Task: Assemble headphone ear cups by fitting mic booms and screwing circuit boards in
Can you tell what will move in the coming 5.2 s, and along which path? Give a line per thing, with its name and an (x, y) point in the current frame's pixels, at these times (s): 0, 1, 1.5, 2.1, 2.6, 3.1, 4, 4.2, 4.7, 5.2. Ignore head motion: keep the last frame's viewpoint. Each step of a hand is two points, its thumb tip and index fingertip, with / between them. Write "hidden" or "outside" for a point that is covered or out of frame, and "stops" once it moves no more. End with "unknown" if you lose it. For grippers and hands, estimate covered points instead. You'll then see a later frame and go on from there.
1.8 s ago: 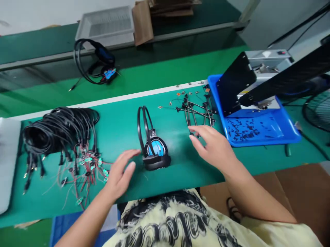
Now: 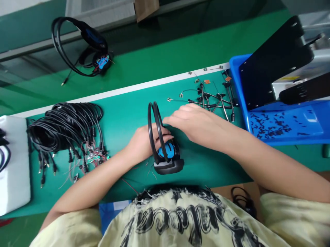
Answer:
black headphones with blue ear cup plate: (164, 146) (165, 145) (165, 144) (165, 145) (165, 142) (162, 143) (159, 144) (156, 144) (157, 144) (163, 144)
black mic boom with small circuit board: hidden (187, 113) (179, 115) (174, 112) (176, 114) (176, 117) (176, 116) (174, 115) (174, 116) (176, 117)
black electric screwdriver: (308, 90) (308, 90) (308, 90) (308, 90) (308, 90) (308, 90) outside outside outside (251, 111)
left hand: (172, 137)/(170, 133) (183, 141)/(182, 131) (178, 146)/(177, 143) (172, 144)/(174, 142) (172, 150)/(176, 147) (175, 153)/(177, 152) (173, 150)/(174, 150) (171, 150)/(173, 149) (175, 152)/(174, 151) (176, 153)/(175, 151)
right hand: (179, 123)/(169, 127) (189, 137)/(184, 136) (183, 136)/(180, 137) (177, 138)/(175, 140) (176, 140)/(175, 139) (189, 152)/(187, 152) unknown

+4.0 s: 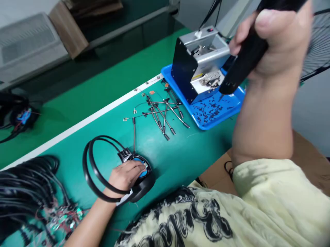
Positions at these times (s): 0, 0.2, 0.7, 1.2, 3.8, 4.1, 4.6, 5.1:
black headphones with blue ear cup plate: (126, 172) (125, 172) (125, 171) (131, 168) (143, 166) (136, 177) (134, 176) (132, 175)
black mic boom with small circuit board: (135, 135) (133, 135) (133, 136) (134, 137) hidden (157, 178) (160, 176) (163, 175)
black electric screwdriver: (254, 22) (268, 6) (256, 48) (172, 118) hidden hidden hidden hidden
left hand: (142, 169)/(145, 168) (141, 170)/(145, 168) (145, 171)/(146, 169) (146, 172)/(147, 168) (144, 197)/(145, 181) (149, 198)/(143, 179) (149, 197)/(146, 176) (147, 193)/(144, 173)

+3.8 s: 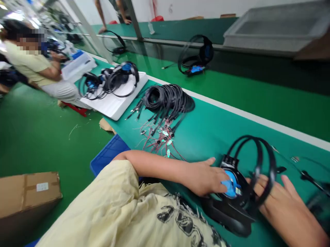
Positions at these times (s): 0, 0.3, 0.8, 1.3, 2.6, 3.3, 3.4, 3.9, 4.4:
black headphones with blue ear cup plate: (238, 185) (220, 179) (219, 175) (221, 174) (218, 175) (219, 172) (218, 170) (214, 167) (216, 171)
black mic boom with small circuit board: hidden (251, 217) (253, 221) (254, 224) outside (269, 242) (269, 239) (268, 238) (273, 238)
left hand: (209, 195)/(221, 191) (207, 199)/(219, 187) (211, 201)/(227, 191) (215, 198)/(229, 188) (210, 196)/(224, 192) (218, 193)/(241, 199) (219, 196)/(242, 199) (206, 184)/(230, 198) (213, 190)/(233, 199)
right hand: (253, 187)/(237, 177) (262, 235)/(256, 205) (247, 226)/(237, 201) (248, 225)/(241, 204) (239, 220)/(239, 202) (241, 225)/(239, 206) (242, 225)/(239, 207) (241, 221)/(239, 206) (242, 221)/(238, 208)

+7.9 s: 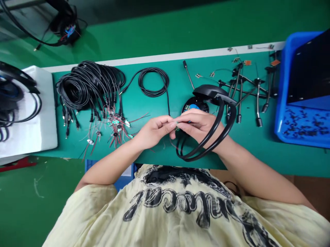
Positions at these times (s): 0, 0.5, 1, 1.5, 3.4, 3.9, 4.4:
black headphones with blue ear cup plate: (205, 117) (209, 118) (210, 117) (202, 117) (188, 128) (189, 127) (185, 125)
black mic boom with small circuit board: (189, 75) (190, 75) (191, 74) (179, 77) (180, 83) (182, 85) (184, 80)
coiled black cable with circuit board: (153, 83) (157, 81) (156, 81) (162, 78) (163, 78) (165, 79) (167, 74)
left hand: (178, 125)/(176, 131) (179, 133)/(177, 128) (181, 137)/(178, 131) (190, 138)/(183, 129) (201, 121)/(199, 115) (200, 121)/(200, 116) (201, 117)/(202, 113)
right hand: (181, 125)/(174, 123) (183, 122)/(178, 121) (179, 127)/(178, 123) (186, 130)/(188, 125) (200, 134)/(205, 112) (207, 134)/(209, 116) unknown

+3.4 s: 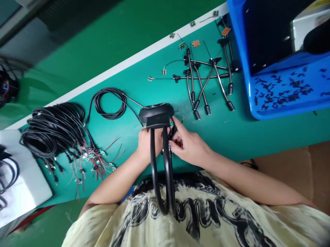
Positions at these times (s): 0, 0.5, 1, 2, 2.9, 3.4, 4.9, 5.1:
black headphones with blue ear cup plate: (160, 141) (158, 141) (153, 141) (155, 138) (152, 142) (157, 139) (147, 148) (151, 139)
black mic boom with small circuit board: (131, 99) (133, 101) (131, 97) (130, 99) (133, 96) (130, 101) (127, 102) (133, 93)
black electric screwdriver: (318, 41) (318, 41) hidden hidden hidden (217, 36) (145, 76) hidden
right hand: (173, 143)/(171, 117) (178, 143)/(174, 123) unknown

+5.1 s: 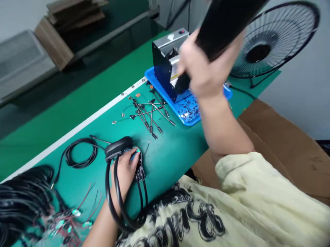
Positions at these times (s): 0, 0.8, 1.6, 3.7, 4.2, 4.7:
black headphones with blue ear cup plate: (125, 173) (124, 174) (128, 175) (135, 167) (134, 169) (131, 169)
black mic boom with small circuit board: (100, 139) (100, 140) (99, 143) (101, 142) (101, 142) (99, 149)
black electric screwdriver: (217, 34) (217, 36) (125, 117) (168, 107) (188, 103) hidden
coiled black cable with circuit board: (81, 153) (81, 154) (84, 157) (80, 158) (80, 158) (78, 160)
left hand: (138, 154)/(135, 149) (138, 154)/(136, 150) (140, 154)/(137, 149) (141, 155)/(137, 151) (140, 156)/(136, 150) (113, 175)/(117, 164)
right hand: (175, 53)/(183, 25) (206, 28)/outside (105, 141)/(99, 115) (139, 141)/(136, 112) (148, 168)/(139, 151) (140, 166)/(134, 151)

